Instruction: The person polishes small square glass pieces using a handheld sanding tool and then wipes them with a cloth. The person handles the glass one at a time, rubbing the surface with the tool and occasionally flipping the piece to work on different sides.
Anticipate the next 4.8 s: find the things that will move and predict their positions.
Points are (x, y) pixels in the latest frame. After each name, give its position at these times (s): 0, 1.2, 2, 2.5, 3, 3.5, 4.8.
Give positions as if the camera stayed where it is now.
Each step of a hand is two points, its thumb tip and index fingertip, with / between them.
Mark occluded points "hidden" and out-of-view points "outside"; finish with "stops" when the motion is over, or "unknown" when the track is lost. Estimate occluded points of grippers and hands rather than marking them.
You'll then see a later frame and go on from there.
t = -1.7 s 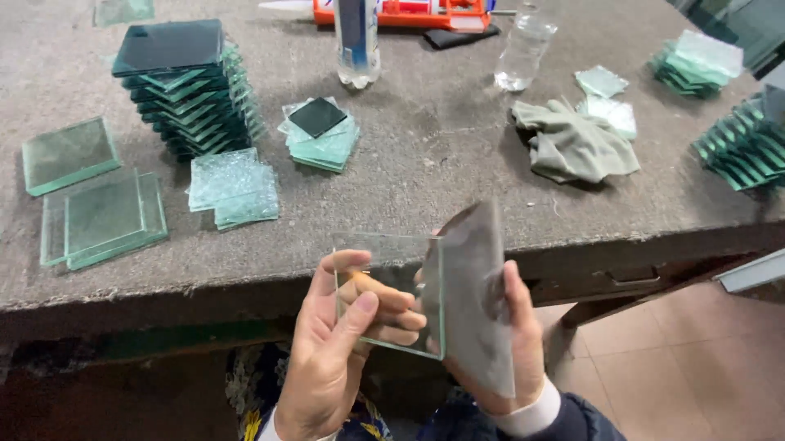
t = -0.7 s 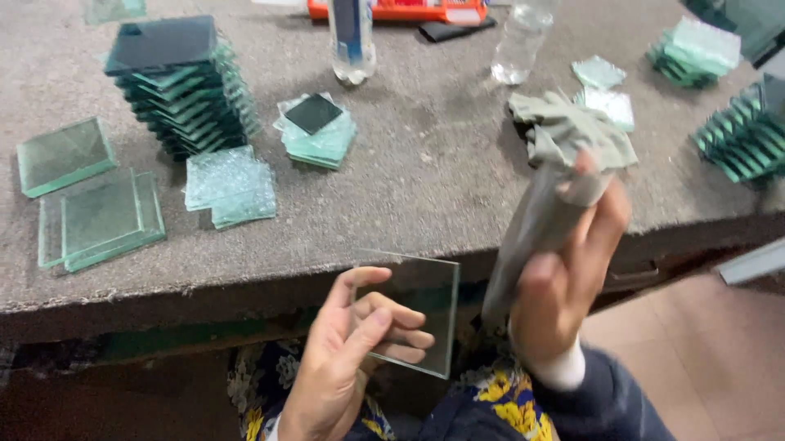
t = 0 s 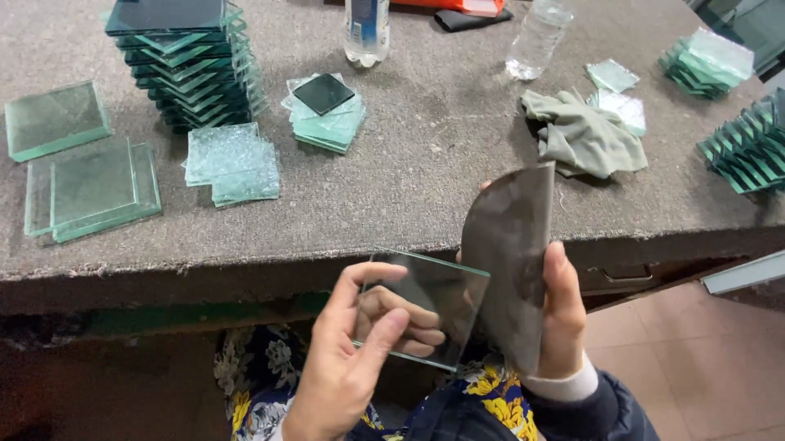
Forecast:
clear square glass piece: (421, 310) (448, 285) (455, 339) (441, 316) (428, 313) (415, 300) (405, 301)
folded gray sanding disc: (509, 263) (505, 273) (525, 276) (501, 292) (495, 296) (484, 316) (472, 265)
left hand: (405, 309)/(406, 278) (420, 316)/(444, 286) (463, 339)/(472, 341) (438, 331)/(460, 321) (445, 333)/(457, 329) (416, 331)/(425, 309) (402, 312)/(407, 291)
right hand: (558, 241)/(485, 224) (556, 246)/(487, 236) (566, 268)/(510, 216) (518, 328)/(502, 224) (512, 357)/(492, 240) (492, 375)/(479, 262) (456, 307)/(481, 223)

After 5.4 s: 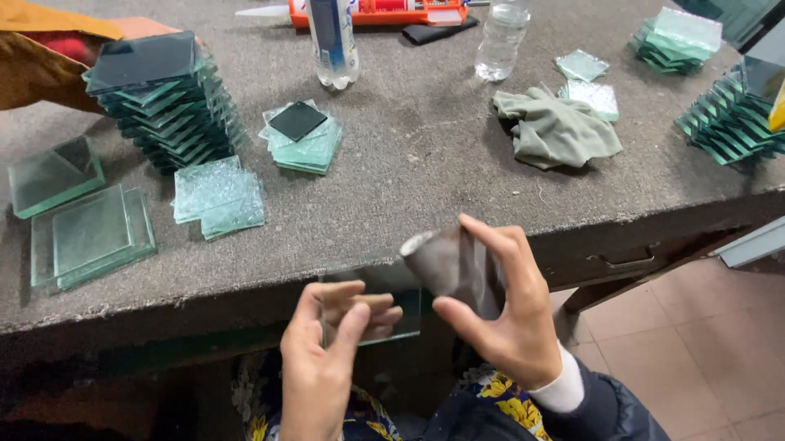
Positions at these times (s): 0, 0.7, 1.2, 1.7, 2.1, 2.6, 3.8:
clear square glass piece: (370, 304) (377, 324) (348, 305) (335, 289) (333, 286) (341, 303) (344, 281)
folded gray sanding disc: (454, 269) (454, 268) (432, 311) (418, 326) (431, 295) (438, 274) (393, 309)
left hand: (363, 301)/(362, 291) (364, 313)/(361, 305) (339, 309)/(345, 275) (326, 289)/(327, 263) (327, 288)/(325, 267) (322, 287)/(337, 249) (336, 299)/(340, 242)
right hand: (437, 296)/(467, 219) (424, 314)/(447, 230) (414, 346)/(429, 258) (403, 362)/(423, 270) (406, 339)/(436, 263) (402, 312)/(441, 245) (379, 343)/(411, 259)

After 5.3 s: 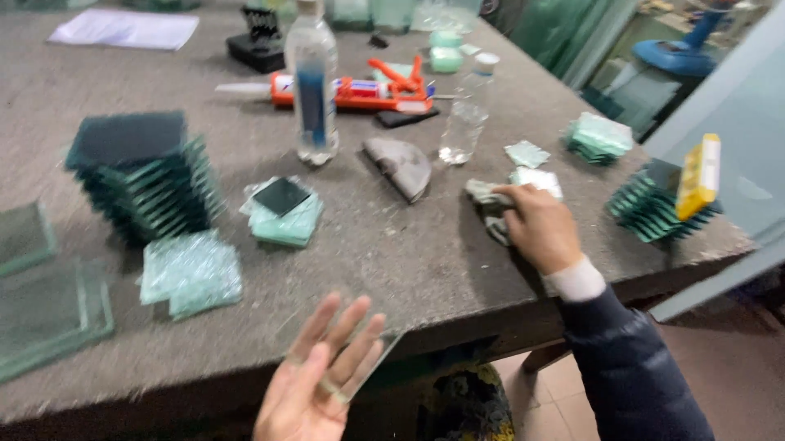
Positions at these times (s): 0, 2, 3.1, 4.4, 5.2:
clear square glass piece: (341, 347) hidden (373, 268) (348, 270) (361, 322)
gray-green cloth: (493, 208) (429, 250) (477, 219) (416, 244) (431, 261)
left hand: (322, 349)/(335, 301) (379, 234)/(381, 209) (352, 252)/(365, 249) (343, 286)/(353, 257) (359, 313)/(374, 300)
right hand: (509, 213)/(496, 189) (436, 269)/(433, 247) (471, 222)/(487, 194) (413, 241)/(414, 229) (436, 252)/(419, 204)

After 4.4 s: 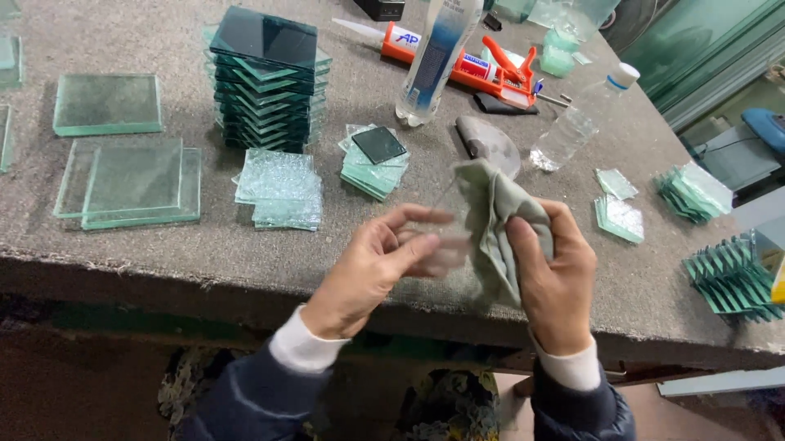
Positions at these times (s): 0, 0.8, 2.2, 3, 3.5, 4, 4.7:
clear square glass piece: (448, 230) (447, 276) (428, 276) (418, 291) (416, 274) (422, 286) (439, 300)
gray-green cloth: (500, 230) (519, 252) (489, 279) (470, 299) (471, 299) (534, 284) (533, 275)
left hand: (441, 243)/(454, 220) (454, 272)/(468, 266) (427, 289)/(442, 274) (430, 307)/(436, 278) (410, 286)/(418, 262) (412, 298)/(422, 274) (424, 308)/(437, 289)
right hand: (513, 224)/(513, 213) (550, 240)/(538, 190) (523, 281)/(498, 242) (462, 298)/(456, 288) (458, 309)/(470, 249) (551, 267)/(544, 243) (560, 260)/(528, 250)

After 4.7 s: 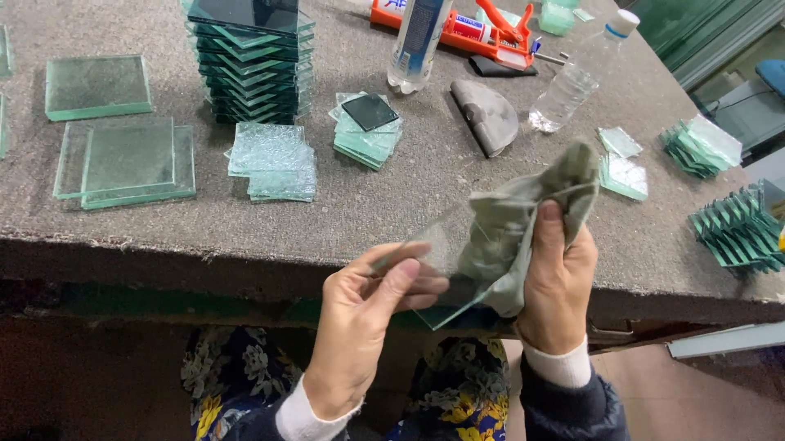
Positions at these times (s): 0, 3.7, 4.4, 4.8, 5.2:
clear square glass piece: (439, 266) (561, 212) stops
clear square glass piece: hidden outside (499, 234) (453, 227) (437, 232)
gray-green cloth: (525, 227) (610, 214) outside (477, 201) (461, 214)
left hand: (415, 264)/(429, 247) outside (461, 217)/(459, 213) (357, 217)/(410, 205) (336, 236)/(394, 221)
right hand: (550, 208)/(520, 203) (607, 219)/(621, 189) outside (473, 218)/(472, 177) (436, 251)/(443, 185)

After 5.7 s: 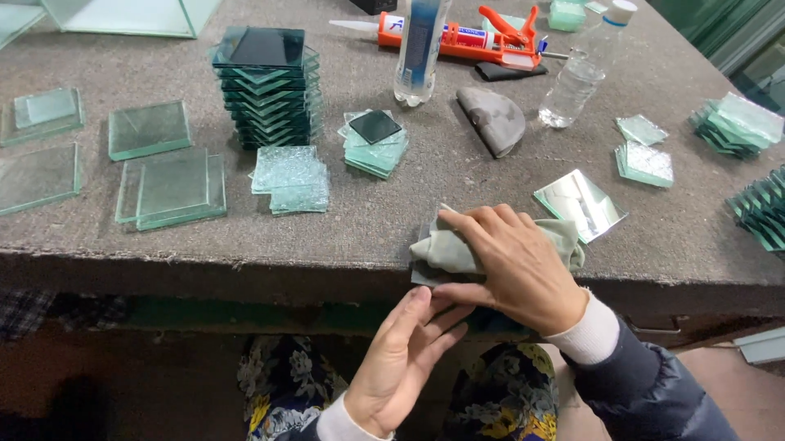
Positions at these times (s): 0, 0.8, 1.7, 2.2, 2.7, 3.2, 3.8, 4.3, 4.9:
clear square glass piece: (439, 260) (463, 289) (463, 342) (439, 309) (429, 303) (412, 295) (449, 304) (446, 308) (483, 293)
folded gray sanding disc: (492, 119) (492, 119) (492, 119) (492, 119) (489, 119) (565, 111) (476, 343) (529, 315) (475, 350)
gray-green cloth: (478, 245) (621, 234) (508, 316) (695, 156) (660, 180) stops
left hand: (424, 293)/(441, 290) (445, 298)/(447, 292) (457, 337)/(460, 331) (413, 294)/(421, 293) (409, 286)/(416, 289) (391, 272)/(400, 275) (436, 317)/(443, 303) (439, 319)/(442, 293) (447, 320)/(466, 297)
right hand: (433, 292)/(441, 214) (636, 237)/(637, 217) (492, 333)/(492, 306) (666, 181)/(704, 154) (493, 109)/(516, 105) (577, 109)/(566, 107) (486, 360)/(507, 340) (534, 321)/(548, 312) (486, 368)/(500, 341)

